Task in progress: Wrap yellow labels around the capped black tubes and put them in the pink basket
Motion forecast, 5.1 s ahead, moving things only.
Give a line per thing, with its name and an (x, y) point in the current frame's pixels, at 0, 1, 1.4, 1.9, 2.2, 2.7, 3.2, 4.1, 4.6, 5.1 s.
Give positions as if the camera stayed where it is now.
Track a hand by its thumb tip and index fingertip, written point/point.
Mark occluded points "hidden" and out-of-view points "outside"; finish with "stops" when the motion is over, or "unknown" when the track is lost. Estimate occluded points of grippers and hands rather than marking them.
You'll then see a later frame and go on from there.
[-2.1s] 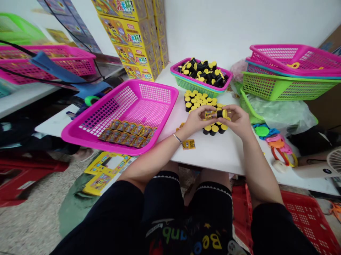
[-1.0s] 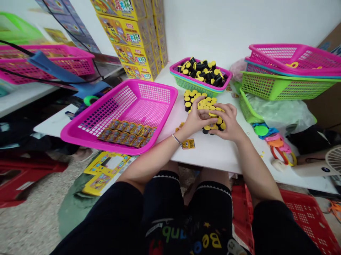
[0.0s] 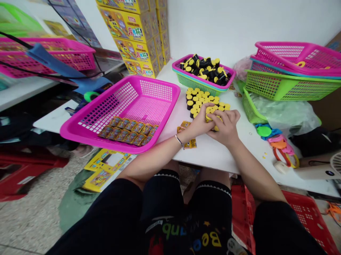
black tube with yellow cap: (209, 119) (206, 129) (158, 105) (158, 115) (158, 120) stops
yellow printed label: (209, 120) (204, 130) (157, 107) (158, 117) (158, 121) stops
black tube with yellow cap: hidden hidden hidden (217, 129) (217, 129) (219, 122) (217, 121) (230, 108) (224, 110) (225, 110)
yellow printed label: hidden hidden hidden hidden (192, 146) (187, 153) (189, 149) (217, 112) (213, 112) (212, 110)
yellow printed label: (190, 143) (190, 143) (190, 143) (190, 143) (190, 143) (192, 156) (196, 152) stops
left hand: (215, 122)/(213, 106) (214, 136)/(211, 123) (164, 113)/(163, 108) (163, 119)/(162, 112) (193, 141)/(196, 133) (183, 163)/(193, 158) (187, 149)/(193, 150) (218, 111)/(211, 120) (216, 109)/(212, 117) (220, 117)/(217, 106)
right hand: (207, 126)/(206, 116) (213, 124)/(217, 112) (219, 118)/(217, 114) (215, 132)/(218, 125) (214, 132)/(218, 127) (215, 126)/(219, 118) (214, 125)/(219, 117) (234, 109)/(233, 105) (225, 113)/(229, 107) (223, 115)/(229, 106)

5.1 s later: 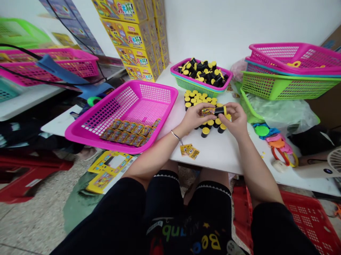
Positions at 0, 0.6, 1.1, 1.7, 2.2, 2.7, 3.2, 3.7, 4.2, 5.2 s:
black tube with yellow cap: (220, 111) (215, 115) (214, 119) (211, 113) (209, 116) (208, 117) (207, 118) (207, 122) (204, 125) (152, 119)
yellow printed label: (208, 111) (209, 115) (208, 119) (206, 114) (208, 118) (207, 119) (206, 120) (206, 123) (202, 127) (152, 121)
left hand: (216, 117)/(213, 108) (212, 121)/(215, 108) (215, 127)/(214, 110) (217, 119)/(207, 100) (218, 122)/(212, 111) (216, 126)/(212, 110) (213, 126)/(211, 107) (213, 132)/(214, 110) (209, 131)/(206, 120) (156, 122)/(158, 118)
right hand: (218, 116)/(224, 107) (211, 120)/(216, 112) (216, 121)/(213, 118) (210, 129)/(210, 108) (207, 126)/(208, 114) (205, 127)/(207, 116) (204, 127)/(204, 118) (205, 129)/(204, 122) (208, 125)/(213, 115) (207, 124)/(211, 119)

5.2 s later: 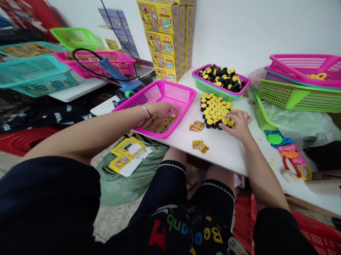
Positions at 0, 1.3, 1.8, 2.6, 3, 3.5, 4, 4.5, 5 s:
black tube with yellow cap: (225, 123) (235, 111) (241, 107) (235, 109) (231, 112) (229, 115) (225, 113) (223, 117) (222, 120)
yellow printed label: (197, 145) (216, 118) (223, 110) (224, 110) (223, 114) (224, 117) (221, 113) (221, 119) (221, 121)
left hand: (175, 117)/(176, 113) (219, 119)/(222, 118) (224, 115)/(226, 101) (227, 115)/(228, 103) (227, 119)/(229, 103) (227, 122)/(229, 105) (231, 118)/(221, 100) (230, 126)/(227, 108) (228, 127)/(227, 106)
right hand: (219, 124)/(224, 120) (231, 114)/(236, 106) (240, 109)/(244, 102) (234, 112)/(235, 106) (227, 116)/(232, 110) (227, 116)/(230, 115) (219, 125)/(223, 110) (219, 125)/(221, 116) (218, 126)/(219, 120)

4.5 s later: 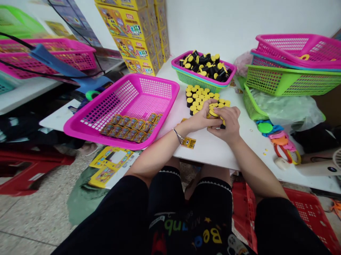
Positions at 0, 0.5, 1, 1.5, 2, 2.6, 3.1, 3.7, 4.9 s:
black tube with yellow cap: (213, 114) (212, 116) (214, 116) (141, 99) (143, 107) (145, 115) stops
yellow printed label: (212, 116) (211, 118) (211, 117) (140, 100) (142, 108) (144, 116) stops
black tube with yellow cap: hidden hidden hidden (213, 120) (213, 120) (215, 121) (224, 106) (233, 100) (227, 104)
yellow printed label: hidden hidden hidden hidden (189, 141) (189, 142) (205, 132) (211, 105) (211, 106)
left hand: (221, 123)/(216, 102) (220, 124)/(216, 99) (219, 121)/(216, 107) (151, 105)/(147, 101) unknown
right hand: (209, 123)/(210, 112) (209, 123)/(209, 116) (213, 118)/(216, 110) (211, 120)/(215, 116) (210, 123)/(213, 117) (213, 122)/(215, 119) (223, 107)/(227, 104) (237, 99)/(237, 99) (228, 109)/(231, 101)

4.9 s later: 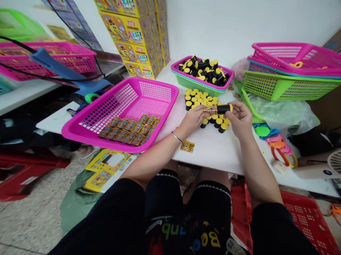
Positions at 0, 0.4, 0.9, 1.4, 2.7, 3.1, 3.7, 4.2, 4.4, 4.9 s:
black tube with yellow cap: (225, 108) (224, 109) (224, 111) (218, 116) (209, 111) (209, 116) (209, 118) (148, 117) (127, 101) (135, 116)
yellow printed label: (210, 110) (210, 110) (211, 112) (208, 117) (205, 113) (208, 118) (207, 120) (145, 118) (124, 101) (135, 117)
left hand: (209, 114)/(211, 114) (208, 114)/(211, 114) (208, 116)/(211, 116) (217, 122)/(216, 113) (215, 116)/(205, 93) (214, 122)/(214, 107) (215, 124)/(212, 103) (163, 124)/(151, 116) (144, 106)/(133, 103) (140, 120)/(139, 116)
right hand: (225, 113)/(228, 105) (225, 115)/(229, 105) (224, 118)/(228, 105) (218, 123)/(220, 112) (206, 126)/(209, 109) (205, 126)/(205, 115) (207, 126)/(206, 119) (216, 117)/(217, 112) (206, 126)/(206, 118) (206, 128)/(207, 123)

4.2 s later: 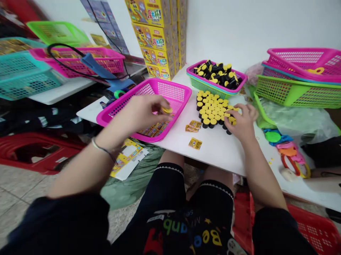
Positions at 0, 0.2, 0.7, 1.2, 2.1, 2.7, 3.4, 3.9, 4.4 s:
black tube with yellow cap: (166, 111) (148, 98) (152, 111) (154, 113) stops
yellow printed label: (163, 112) (146, 98) (151, 113) stops
black tube with yellow cap: hidden hidden (215, 127) (222, 115) (225, 113) (234, 109) (228, 113) (224, 118) (220, 114)
yellow printed label: (196, 143) (196, 143) (196, 143) (199, 144) (206, 125) (219, 114) (219, 116) (219, 120) (215, 117)
left hand: (177, 118)/(167, 111) (161, 103)/(152, 100) (155, 116)/(155, 113) (196, 147)/(199, 136) (208, 131)/(210, 130) (215, 116)/(219, 111) (222, 120)/(225, 106) (220, 125)/(228, 108) (224, 118)/(221, 100)
right hand: (225, 118)/(226, 113) (215, 126)/(215, 119) (214, 128)/(216, 123) (221, 119)/(225, 112) (225, 116)/(229, 109) (238, 109)/(236, 102) (226, 118)/(226, 109) (220, 122)/(222, 116) (216, 124)/(218, 111)

